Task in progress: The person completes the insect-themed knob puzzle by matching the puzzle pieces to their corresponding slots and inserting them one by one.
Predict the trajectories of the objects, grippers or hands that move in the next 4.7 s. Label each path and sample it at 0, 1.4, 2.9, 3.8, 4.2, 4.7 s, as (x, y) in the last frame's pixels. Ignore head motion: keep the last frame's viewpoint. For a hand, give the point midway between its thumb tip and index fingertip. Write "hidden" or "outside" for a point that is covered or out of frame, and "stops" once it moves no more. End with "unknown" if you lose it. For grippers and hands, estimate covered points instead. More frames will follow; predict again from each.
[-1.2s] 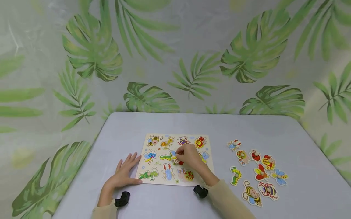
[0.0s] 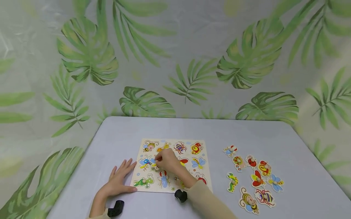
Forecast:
blue mosquito puzzle piece: (155, 162) (144, 164) stops
right hand: (158, 161) (148, 161) (150, 161) (165, 157) (172, 157) (182, 158)

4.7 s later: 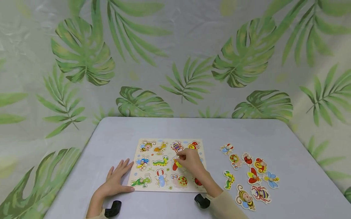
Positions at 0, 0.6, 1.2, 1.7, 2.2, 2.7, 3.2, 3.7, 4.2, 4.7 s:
right hand: (179, 157) (196, 161) (209, 162) (222, 163) (230, 167) (230, 175) (230, 177) (230, 178) (230, 177) (227, 175)

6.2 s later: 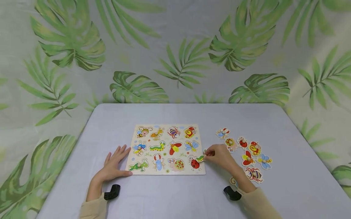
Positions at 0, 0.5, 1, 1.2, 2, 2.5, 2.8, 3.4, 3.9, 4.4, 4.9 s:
green caterpillar puzzle piece: (202, 158) (195, 156) (189, 155) (186, 154) (178, 151) (173, 151) (169, 151) (159, 150) (157, 150) stops
right hand: (207, 156) (200, 155) (194, 154) (191, 153) (184, 151) (178, 151) (174, 150) (166, 149) (163, 149) stops

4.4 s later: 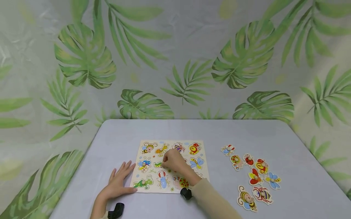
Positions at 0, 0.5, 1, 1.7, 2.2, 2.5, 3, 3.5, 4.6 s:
right hand: (166, 164) (165, 164) (168, 164) (183, 158) (192, 157) (200, 156) (218, 155) (229, 155) (238, 159)

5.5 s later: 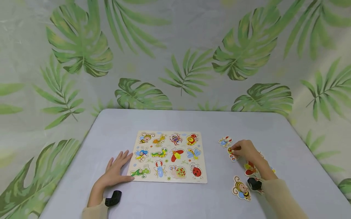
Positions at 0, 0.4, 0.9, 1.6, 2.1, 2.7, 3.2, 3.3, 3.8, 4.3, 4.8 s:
pink snail puzzle piece: (232, 154) (232, 154) (229, 154) (223, 155) (217, 158) (211, 161) (206, 162) (205, 163) (199, 166) (191, 170) (182, 173)
right hand: (233, 151) (233, 150) (231, 151) (226, 154) (220, 157) (214, 160) (209, 162) (208, 162) (202, 165) (194, 169) (187, 171)

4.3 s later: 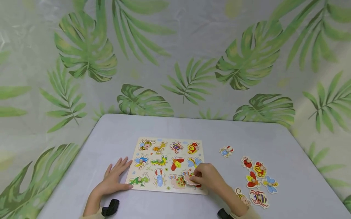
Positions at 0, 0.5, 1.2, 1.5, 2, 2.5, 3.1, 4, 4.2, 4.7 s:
pink snail puzzle piece: (191, 179) (182, 182) (177, 181) stops
right hand: (195, 178) (187, 180) (182, 181) (182, 181) (183, 182) (199, 182) (224, 183) unknown

